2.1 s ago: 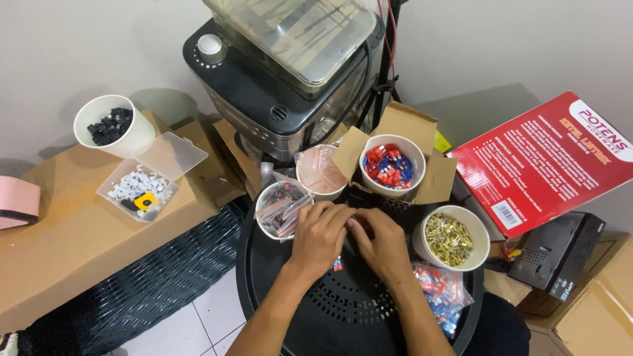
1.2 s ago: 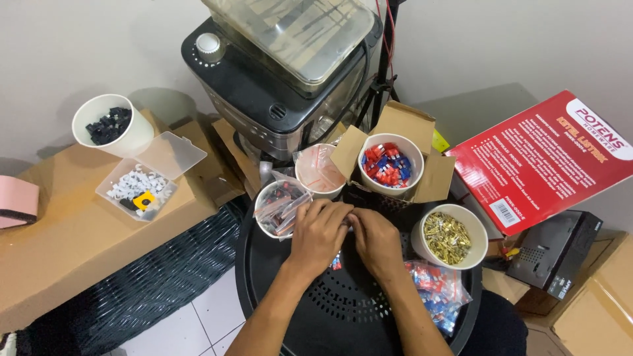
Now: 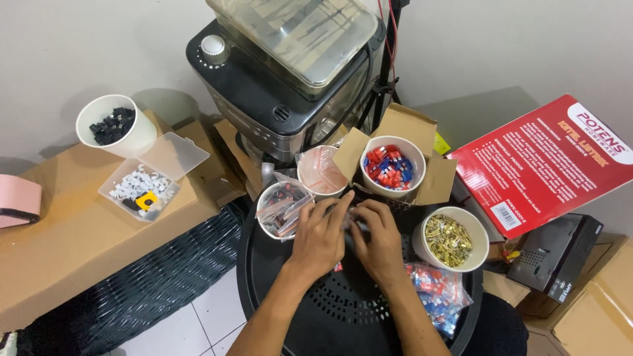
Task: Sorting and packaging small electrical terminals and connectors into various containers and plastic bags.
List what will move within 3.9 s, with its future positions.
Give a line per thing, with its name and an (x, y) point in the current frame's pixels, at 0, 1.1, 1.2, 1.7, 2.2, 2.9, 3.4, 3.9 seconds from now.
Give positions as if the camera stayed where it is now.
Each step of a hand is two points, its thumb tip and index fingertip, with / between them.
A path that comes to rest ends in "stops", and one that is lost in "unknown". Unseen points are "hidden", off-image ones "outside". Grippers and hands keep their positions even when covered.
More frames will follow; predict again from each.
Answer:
small clear bag filled with connectors: (353, 225) (352, 227) (352, 226) (352, 224) (353, 224) (356, 227) (362, 228) (366, 230)
left hand: (337, 223)/(352, 192) (350, 216)/(351, 218) (348, 215)/(352, 216) (347, 214)/(354, 213) (346, 214)/(354, 213) (350, 218)/(356, 217) (357, 218)/(361, 218) (362, 221)/(366, 212)
right hand: (352, 220)/(352, 209) (358, 216)/(355, 212) (359, 217)/(356, 212) (362, 216)/(357, 210) (360, 215)/(358, 208) (363, 218)/(358, 214) (368, 220)/(364, 217) (372, 217)/(366, 214)

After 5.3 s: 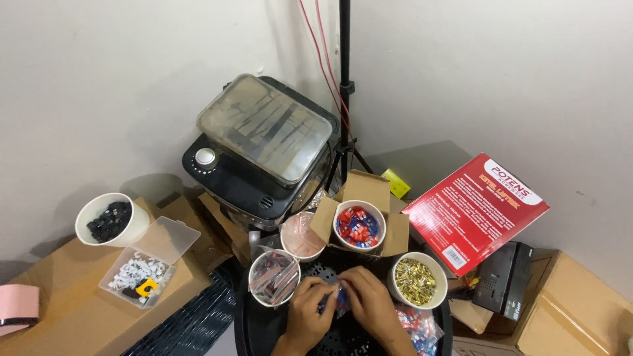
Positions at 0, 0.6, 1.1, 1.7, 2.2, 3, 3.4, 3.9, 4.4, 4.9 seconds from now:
small clear bag filled with connectors: (342, 300) (361, 321) (389, 325) (406, 323) (403, 322) hidden hidden hidden hidden hidden
small empty clear zip bag: hidden hidden hidden hidden hidden hidden hidden (342, 275) (349, 305) (334, 313)
left hand: (336, 290)/(338, 287) (358, 314)/(363, 310) (383, 325)/(387, 306) (397, 350)/(404, 319) (382, 346)/(387, 317) (328, 268)/(309, 242) (326, 260)/(309, 240) (323, 293)/(341, 281) (343, 320)/(340, 312) (336, 319)/(334, 321)
right hand: (343, 283)/(338, 279) (366, 312)/(365, 311) (396, 321)/(392, 316) (427, 325)/(426, 317) (429, 315)/(433, 310) (347, 314)/(347, 311) (353, 314)/(352, 309) (353, 310)/(357, 296) (354, 308)/(358, 292) (339, 320)/(337, 311)

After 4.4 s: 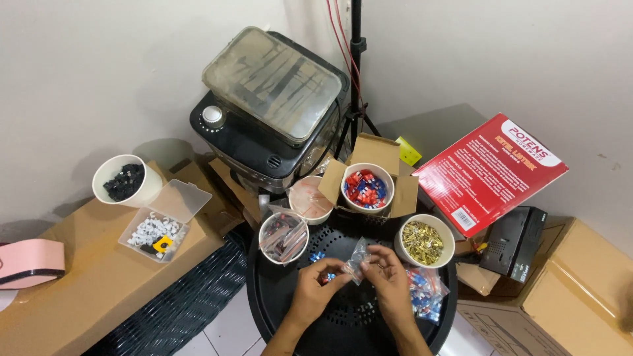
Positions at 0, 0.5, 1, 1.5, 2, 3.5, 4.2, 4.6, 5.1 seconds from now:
small empty clear zip bag: (357, 261) (342, 268) (343, 284) (364, 303) (366, 324) stops
white paper cup of red and blue connectors: (367, 188) (367, 188) (367, 188) (367, 188) (372, 186) (365, 255) (359, 257) stops
handful of red and blue connectors: hidden hidden hidden hidden hidden hidden (360, 254) (346, 257) (349, 253)
left hand: (350, 275)/(348, 268) (344, 275)/(342, 276) (345, 276)/(344, 281) (355, 299)/(359, 295) (359, 311)/(360, 299) (355, 279)/(355, 266) (349, 286)/(367, 268) (334, 280)/(349, 262) (343, 279)/(359, 264)
right hand: (362, 265)/(366, 251) (347, 276)/(345, 267) (342, 285)/(341, 276) (379, 221)/(381, 204) (379, 211)/(378, 204) (360, 288)/(389, 232) (369, 288)/(367, 239) stops

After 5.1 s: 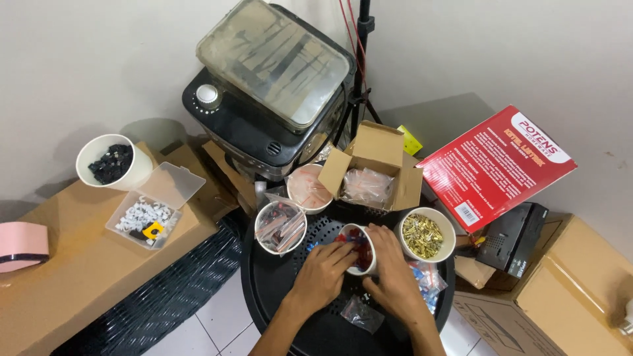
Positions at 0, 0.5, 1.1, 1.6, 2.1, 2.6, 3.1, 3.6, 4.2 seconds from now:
small empty clear zip bag: (362, 315) (362, 315) (362, 315) (362, 315) (362, 315) (362, 315) (366, 320) (356, 290) (348, 275)
white paper cup of red and blue connectors: (356, 249) (355, 248) (356, 248) (362, 245) (380, 180) (380, 178) (373, 187) stops
handful of red and blue connectors: (345, 242) (325, 236) stops
left hand: (340, 269)/(357, 255) (344, 266)/(361, 250) (331, 263)/(347, 250) (343, 265)/(334, 230) (350, 216)/(348, 172) (364, 280)/(370, 269) (369, 341)/(375, 297) (367, 293)/(361, 278) (359, 281)/(348, 261)
right hand: (368, 281)/(361, 231) (368, 278)/(363, 230) (357, 277)/(364, 229) (349, 270)/(378, 225) (370, 211)/(390, 190) (371, 205)/(389, 201) (375, 216)/(388, 195) (365, 279)/(369, 265) (358, 272)/(359, 272)

